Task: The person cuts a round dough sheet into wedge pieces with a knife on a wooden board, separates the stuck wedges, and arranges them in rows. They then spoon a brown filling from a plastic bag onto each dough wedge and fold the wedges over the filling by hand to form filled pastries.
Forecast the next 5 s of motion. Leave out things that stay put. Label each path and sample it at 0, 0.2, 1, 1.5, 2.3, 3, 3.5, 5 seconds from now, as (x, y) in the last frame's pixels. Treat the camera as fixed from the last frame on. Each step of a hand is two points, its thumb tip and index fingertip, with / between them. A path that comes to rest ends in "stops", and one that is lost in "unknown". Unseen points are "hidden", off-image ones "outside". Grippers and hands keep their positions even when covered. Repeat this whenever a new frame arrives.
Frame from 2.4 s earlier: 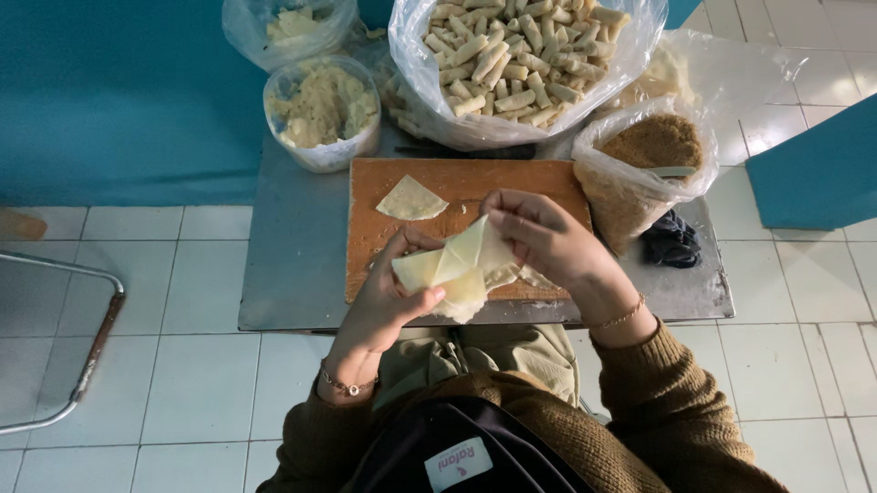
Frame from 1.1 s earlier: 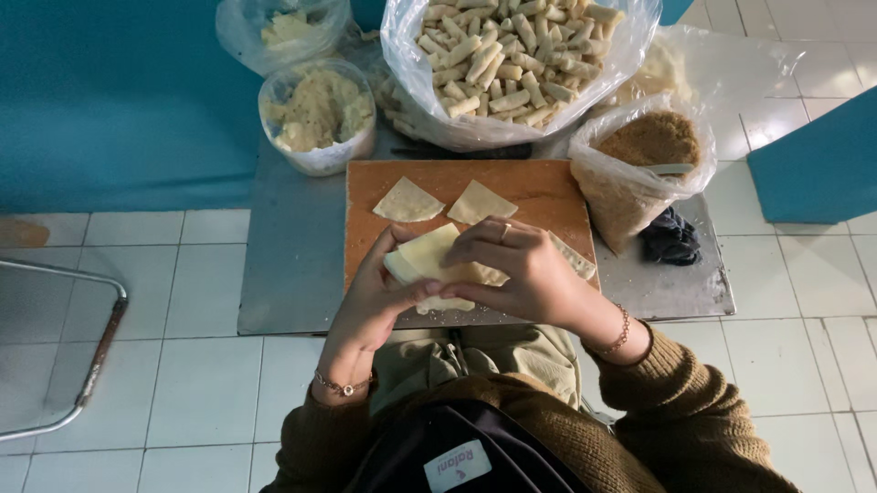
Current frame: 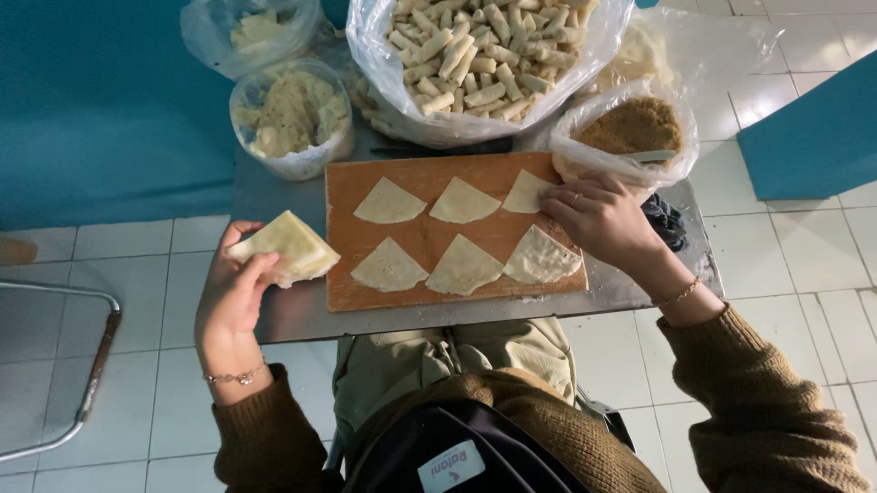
left hand: (273, 254)/(263, 229) (262, 257)/(257, 232) (256, 244)/(221, 208) (255, 247)/(226, 214) (395, 245)/(397, 213) stops
right hand: (555, 217)/(548, 205) (556, 215)/(552, 206) (299, 128)/(294, 89) (285, 123)/(294, 81) (424, 203)/(393, 175) (421, 218)/(395, 193) (422, 196)/(390, 162) (417, 209)/(391, 184)

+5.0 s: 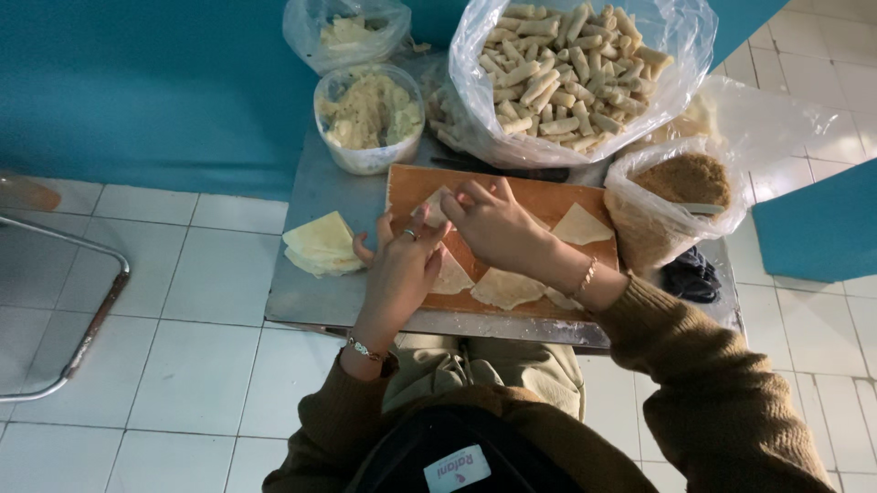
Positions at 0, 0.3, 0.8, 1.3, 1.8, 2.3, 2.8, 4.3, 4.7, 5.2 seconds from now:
left hand: (440, 253)/(449, 226) (449, 254)/(452, 227) (432, 262)/(433, 246) (419, 261)/(425, 244) (424, 295)/(427, 275) (438, 318)/(441, 285) (435, 314)/(442, 286) (503, 333)/(509, 299) (495, 334)/(504, 303) (492, 336)/(496, 310)
right hand: (468, 223)/(448, 196) (412, 156)/(406, 127) (337, 126)/(353, 105) (341, 126)/(355, 94) (444, 169)/(443, 154) (479, 280)/(456, 239) (471, 278)/(459, 255) (527, 305)/(511, 257) (537, 304)/(519, 286) (518, 311)/(490, 290)

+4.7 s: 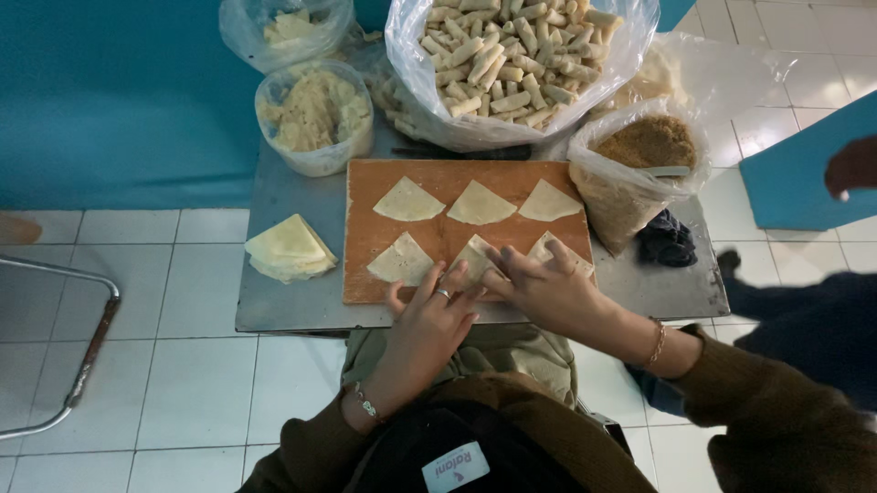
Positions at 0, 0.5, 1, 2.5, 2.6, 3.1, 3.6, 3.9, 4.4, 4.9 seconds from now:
left hand: (474, 317)/(480, 286) (472, 320)/(473, 294) (470, 316)/(485, 279) (472, 316)/(482, 280) (472, 317)/(484, 282) (479, 313)/(486, 280) (473, 313)/(475, 297) (472, 314)/(477, 293) (477, 308)/(482, 279) (536, 318)/(540, 283)
right hand: (514, 283)/(494, 267) (495, 292)/(465, 275) (508, 296)/(480, 270) (506, 289)/(479, 263) (510, 282)/(484, 252) (357, 165)/(351, 125) (290, 131)/(311, 112) (291, 125)/(313, 95) (462, 158)/(451, 135) (570, 274)/(553, 244)

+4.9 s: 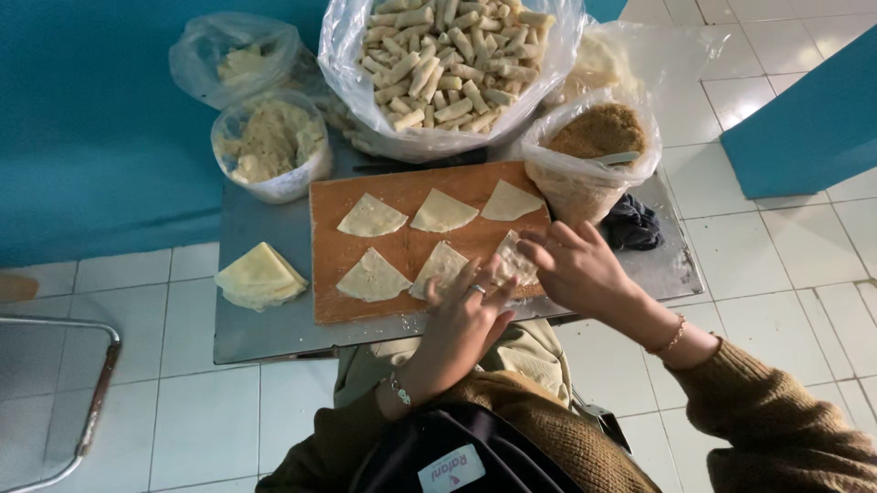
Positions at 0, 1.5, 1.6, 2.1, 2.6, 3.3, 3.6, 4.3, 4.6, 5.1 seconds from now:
left hand: (514, 316)/(514, 281) (515, 306)/(517, 277) (512, 290)/(517, 263) (504, 252)/(504, 228) (494, 240)/(508, 224) (505, 255)/(507, 220) (450, 260)/(446, 233) stops
right hand: (543, 268)/(521, 241) (561, 222)/(542, 203) (546, 204)/(539, 174) (521, 226)/(516, 179) (527, 234)/(514, 208) (525, 212)/(527, 173) (476, 198)/(466, 174) (486, 217)/(456, 185) (472, 221)/(437, 191) (485, 213)/(458, 190)

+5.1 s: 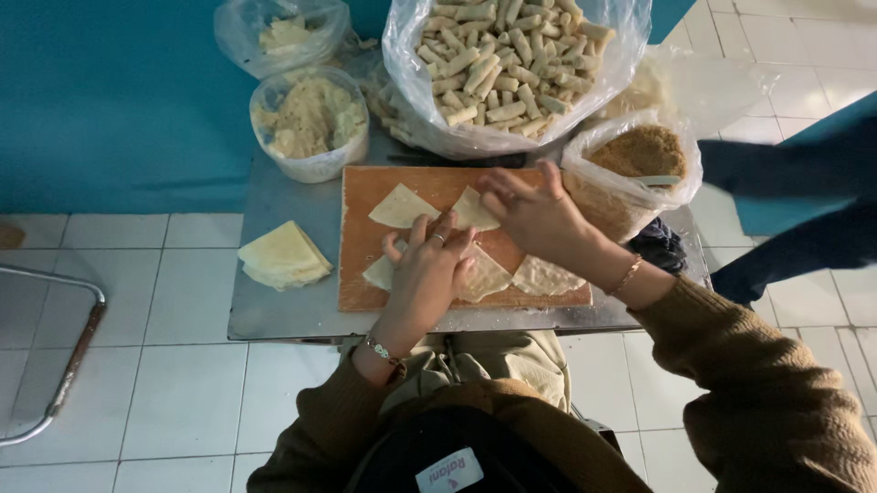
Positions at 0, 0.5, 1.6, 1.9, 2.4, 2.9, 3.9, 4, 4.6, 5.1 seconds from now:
pale plastic spoon: (656, 181) (656, 181) (656, 181) (656, 181) (656, 181) (656, 181) (654, 180) (650, 182) (627, 169) (683, 168)
left hand: (471, 262)/(474, 230) (468, 263)/(469, 236) (466, 317)/(460, 298) (466, 314)/(461, 294) (468, 315)/(463, 294) (465, 314)/(460, 292) (441, 304)/(442, 278) (438, 305)/(439, 281) (435, 300)/(436, 276) (430, 299)/(429, 276)
right hand: (510, 219)/(486, 194) (492, 237)/(479, 216) (349, 184)/(308, 163) (351, 189)/(311, 163) (364, 166)/(356, 131) (360, 163)/(333, 143) (676, 188)/(700, 185) (671, 192)/(694, 192) (637, 166)/(651, 172) (702, 180)/(701, 187)

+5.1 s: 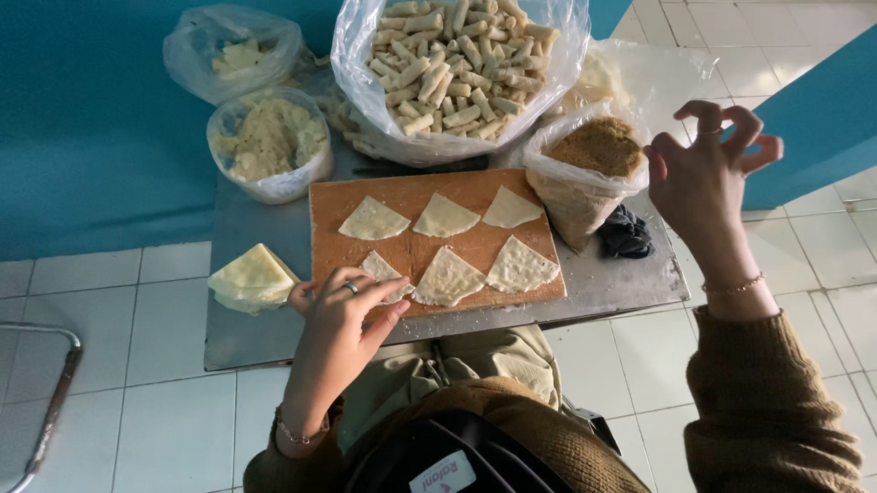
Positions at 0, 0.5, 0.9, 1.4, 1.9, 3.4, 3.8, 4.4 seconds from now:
pale plastic spoon: (640, 155) (627, 143) (605, 164) (598, 168) (621, 156) (485, 260) (485, 257) (468, 249)
left hand: (406, 307)/(403, 284) (407, 308)/(404, 284) (404, 306)/(401, 284) (403, 306)/(401, 284) (406, 305)/(403, 281) (435, 303)/(443, 276) (441, 298)/(447, 270) (384, 290)/(392, 269)
right hand: (659, 165)/(660, 172) (637, 172)/(637, 177) (620, 176)/(622, 183) (609, 169)/(615, 174) (657, 156)/(652, 165) (516, 250)/(518, 247) (517, 250)/(519, 246) (505, 236)/(509, 236)

